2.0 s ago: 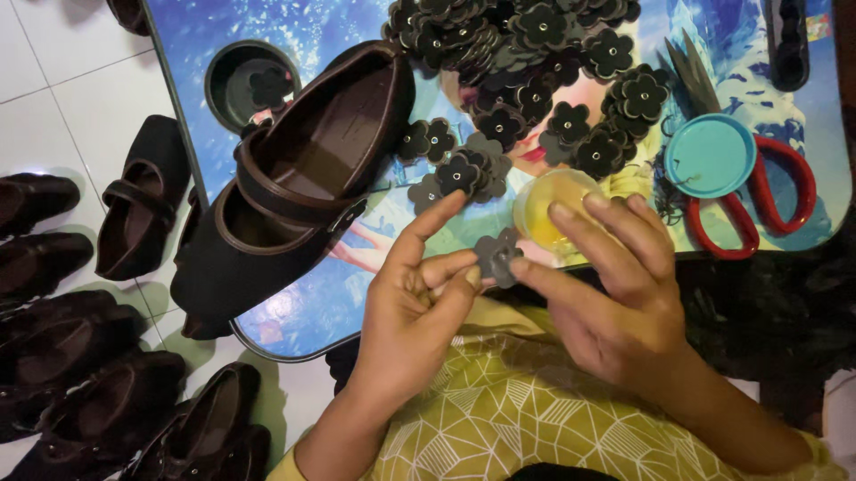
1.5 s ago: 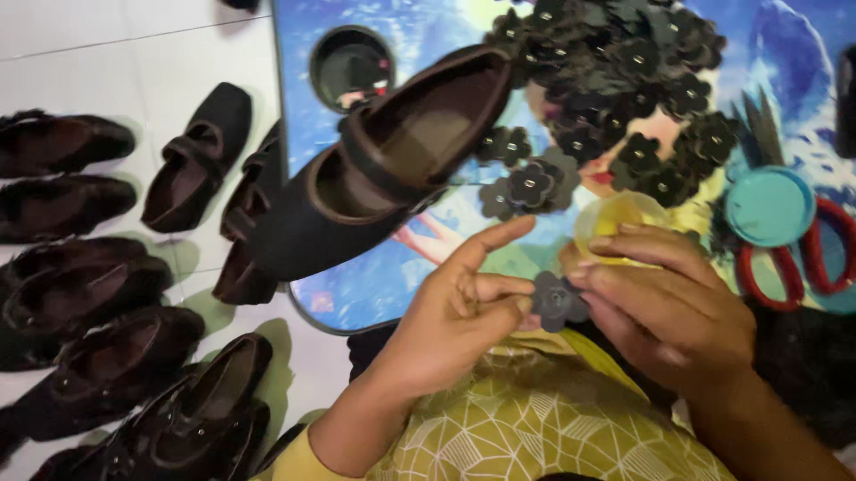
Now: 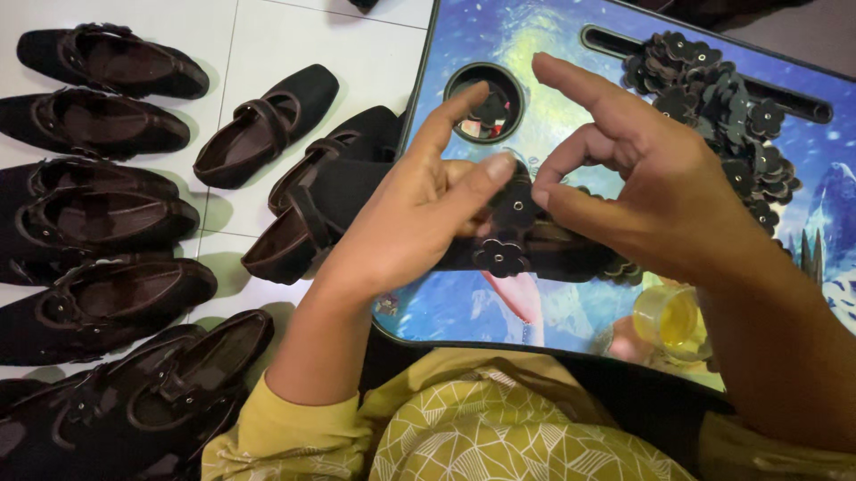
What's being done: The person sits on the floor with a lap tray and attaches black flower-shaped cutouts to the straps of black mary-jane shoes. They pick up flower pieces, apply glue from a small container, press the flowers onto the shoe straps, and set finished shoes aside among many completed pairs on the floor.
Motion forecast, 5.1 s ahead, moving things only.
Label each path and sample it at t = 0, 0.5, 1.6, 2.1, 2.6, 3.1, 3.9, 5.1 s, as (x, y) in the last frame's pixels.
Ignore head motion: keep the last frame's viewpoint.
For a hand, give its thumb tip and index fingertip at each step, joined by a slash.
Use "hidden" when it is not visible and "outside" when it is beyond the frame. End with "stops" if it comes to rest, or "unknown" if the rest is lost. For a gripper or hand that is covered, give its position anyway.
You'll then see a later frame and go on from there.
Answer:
black mary-jane shoe: (468, 220) (473, 221) (470, 223) (469, 245) (444, 189) (459, 185) (473, 184) (473, 184)
black flower cutout with stud: (518, 206) (512, 213) (504, 223) (472, 281) (459, 224) (464, 209) (483, 212) (483, 212)
left hand: (503, 167)/(484, 94) (513, 216)/(483, 89) (499, 230)/(473, 107) (484, 300)/(435, 163) (455, 227)/(405, 146) (462, 227)/(376, 144) (548, 275)/(545, 235) (556, 230)/(561, 183)
right hand: (546, 203)/(544, 70) (536, 204)/(541, 72) (528, 223)/(541, 90) (624, 309)/(672, 179) (721, 349)/outside (640, 357)/(683, 307) (633, 368)/(672, 325) (631, 367)/(665, 328)

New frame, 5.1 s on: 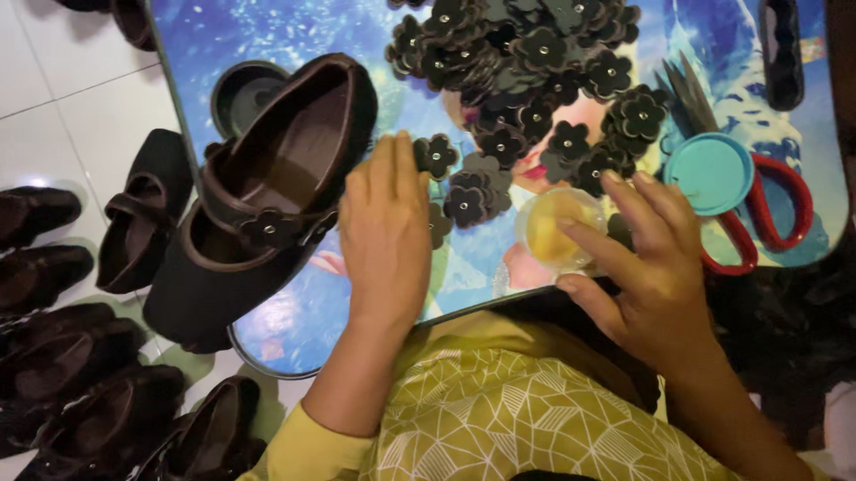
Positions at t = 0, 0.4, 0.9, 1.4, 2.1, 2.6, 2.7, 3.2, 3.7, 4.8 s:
black flower cutout with stud: hidden (425, 171) (468, 257) (486, 259) (507, 254) (524, 271) (524, 271) (525, 281) (512, 274) (518, 277)
left hand: (425, 180)/(400, 132) (417, 193)/(409, 160) (454, 258)/(456, 222) (474, 267)/(450, 202) (481, 280)/(422, 190) (498, 282)/(432, 192) (493, 277)/(428, 191) (494, 283)/(430, 198) (479, 274)/(416, 193) (488, 277)/(436, 194)
right hand: (560, 279)/(570, 226) (540, 286)/(555, 230) (552, 296)/(582, 261) (546, 299)/(580, 268) (605, 290)/(586, 266) (554, 290)/(532, 265) (551, 295)/(525, 268) (560, 296)/(536, 282) (571, 298)/(540, 284) (559, 314)/(560, 286)

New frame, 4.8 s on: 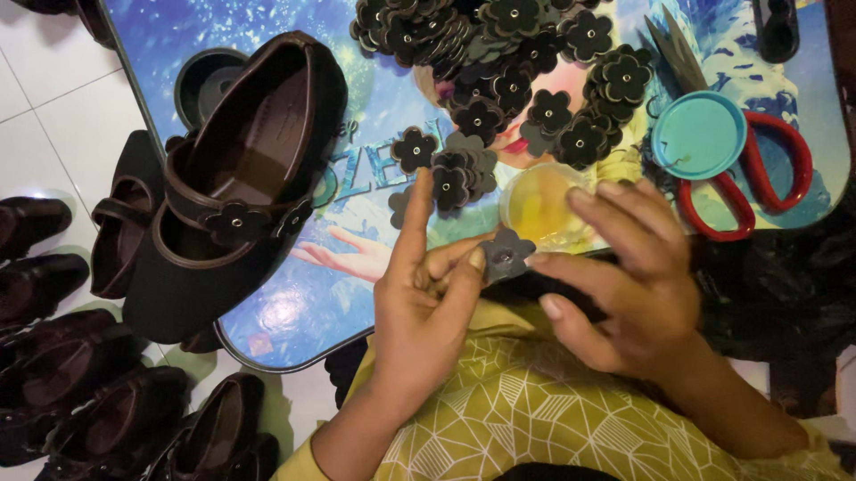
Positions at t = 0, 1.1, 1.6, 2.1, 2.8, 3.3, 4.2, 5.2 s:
black mary-jane shoe: (237, 188) (237, 188) (237, 188) (248, 163) (303, 200) (307, 203) (320, 203) (322, 206)
black flower cutout with stud: (237, 223) (237, 223) (237, 223) (245, 200) hidden hidden hidden hidden
black flower cutout with stud: (506, 255) (493, 253) (492, 272) (432, 230) (368, 229) (360, 221) (354, 228) (352, 231)
left hand: (476, 258)/(418, 176) (460, 253)/(401, 174) (457, 266)/(414, 177) (203, 211)/(116, 184) (305, 247)/(216, 196) (351, 240)/(221, 194) (348, 236)/(227, 189) (345, 237)/(233, 187)
right hand: (551, 292)/(549, 262) (567, 263)/(541, 240) (517, 261)/(522, 269) (486, 237)/(448, 133) (393, 212)/(346, 123) (396, 203)/(368, 110) (398, 224)/(372, 137) (399, 234)/(365, 148)

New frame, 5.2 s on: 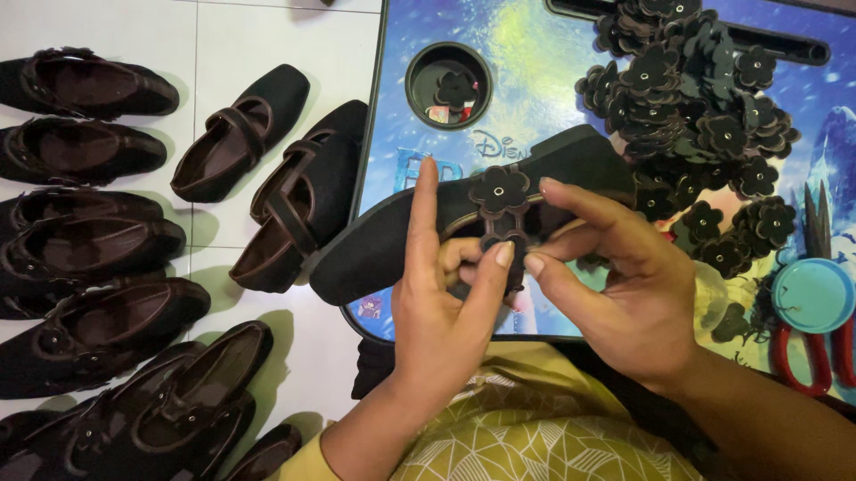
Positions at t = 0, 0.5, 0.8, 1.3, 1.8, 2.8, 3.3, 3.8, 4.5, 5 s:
black mary-jane shoe: (475, 216) (469, 203) (461, 175) (464, 176) (467, 176) (463, 173) (464, 178) stops
black flower cutout with stud: (506, 251) (496, 255) (479, 205) (483, 197) (487, 174) (491, 168) (492, 169) (491, 177) (483, 177) (477, 188)
left hand: (504, 254)/(420, 168) (492, 227)/(431, 146) (423, 123)/(398, 73) (427, 117)/(399, 63) (426, 107)/(403, 57) (484, 167)/(411, 43) (484, 171)/(414, 49) (478, 167)/(426, 55) (486, 169)/(430, 57) (487, 193)/(451, 70)
right hand: (536, 271)/(552, 189) (532, 261)/(592, 159) (529, 217)/(585, 73) (516, 201)/(558, 55) (524, 183)/(565, 36) (525, 159)/(549, 33) (507, 195)/(530, 52) (496, 198)/(504, 68) (513, 237)/(554, 49) (507, 253)/(538, 63)

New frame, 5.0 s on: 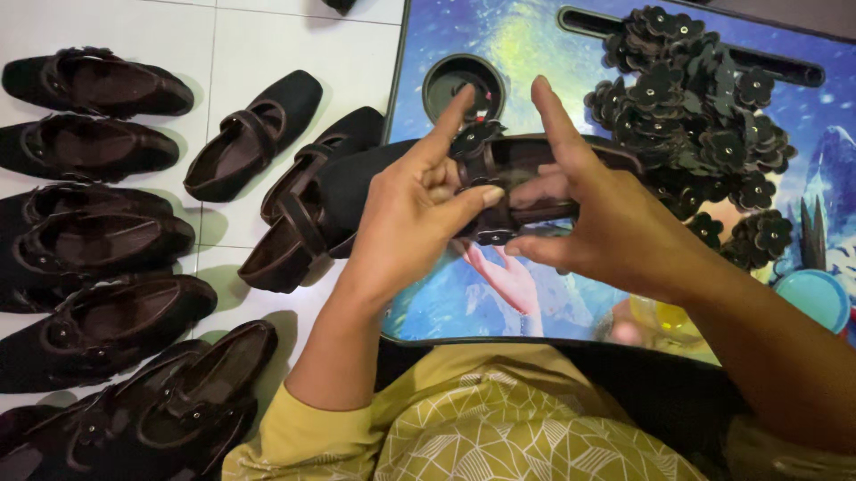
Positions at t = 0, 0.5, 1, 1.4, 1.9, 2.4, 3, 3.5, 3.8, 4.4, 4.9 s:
black flower cutout with stud: (495, 238) (498, 237) (498, 237) (498, 237) (539, 280) (576, 318) (580, 318) (579, 317) (584, 321) (603, 346) (600, 353)
black flower cutout with stud: (490, 196) (479, 197) (479, 197) (479, 197) (469, 197) (474, 206) stops
left hand: (498, 202)/(467, 84) (355, 164)/(366, 161) (422, 233)/(420, 235) (433, 240)/(417, 230) (435, 233)/(430, 206) (485, 278)/(471, 263) (548, 314)/(542, 268) (549, 316)/(539, 267) (553, 320)/(546, 268) (569, 338)/(567, 278) (570, 342)/(556, 269)
right hand: (514, 260)/(550, 79) (699, 254)/(753, 194) (675, 334)/(705, 300) (641, 325)/(674, 294) (473, 246)/(493, 207) (593, 337)/(660, 294) (613, 346)/(651, 305) (621, 372)/(666, 333) (614, 379)/(654, 347) (623, 380)/(615, 348) (617, 380)/(602, 354)

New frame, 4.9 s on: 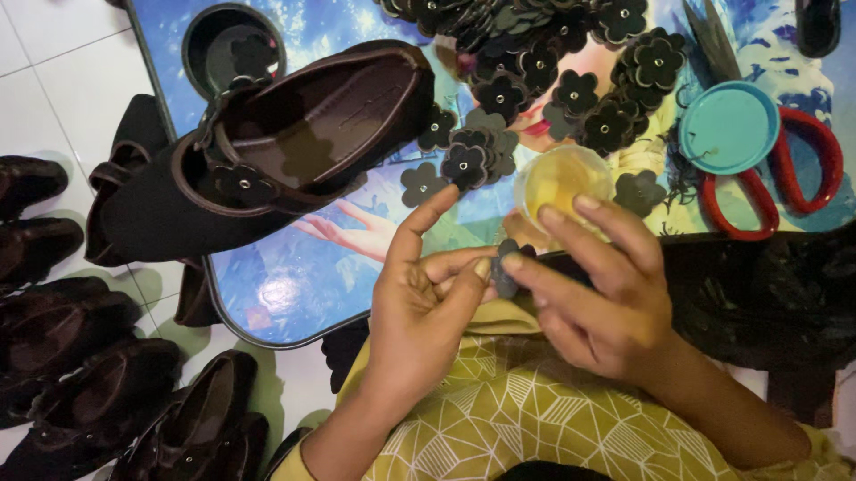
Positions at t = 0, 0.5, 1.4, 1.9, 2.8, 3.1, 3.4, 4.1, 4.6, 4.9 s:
black mary-jane shoe: (263, 154) (263, 154) (264, 192) (285, 221) (277, 225) (283, 226) (287, 236) (332, 233) (338, 212) (342, 212)
black flower cutout with stud: (511, 267) (508, 283) (378, 222) (378, 215) (373, 218) (365, 226) (379, 243) (381, 248) (379, 229) (386, 235)
black flower cutout with stud: (243, 184) (243, 184) (231, 159) (242, 186) (229, 189) (242, 194) (265, 217) (294, 203) (291, 184) (299, 190)
left hand: (482, 266)/(449, 193) (473, 278)/(449, 199) (330, 232)/(298, 213) (338, 254)/(323, 233) (370, 269)/(318, 238) (351, 248)/(322, 242) (362, 267)/(333, 262) (393, 272)/(363, 275) (399, 257)/(358, 258) (403, 256)/(367, 273)
right hand: (546, 286)/(515, 267) (554, 280)/(546, 263) (415, 213)/(329, 50) (404, 208)/(310, 69) (401, 208)/(322, 72) (400, 216)/(319, 76) (419, 234)/(349, 102) (421, 270)/(390, 129) (430, 244)/(365, 123) (427, 245)/(359, 140)

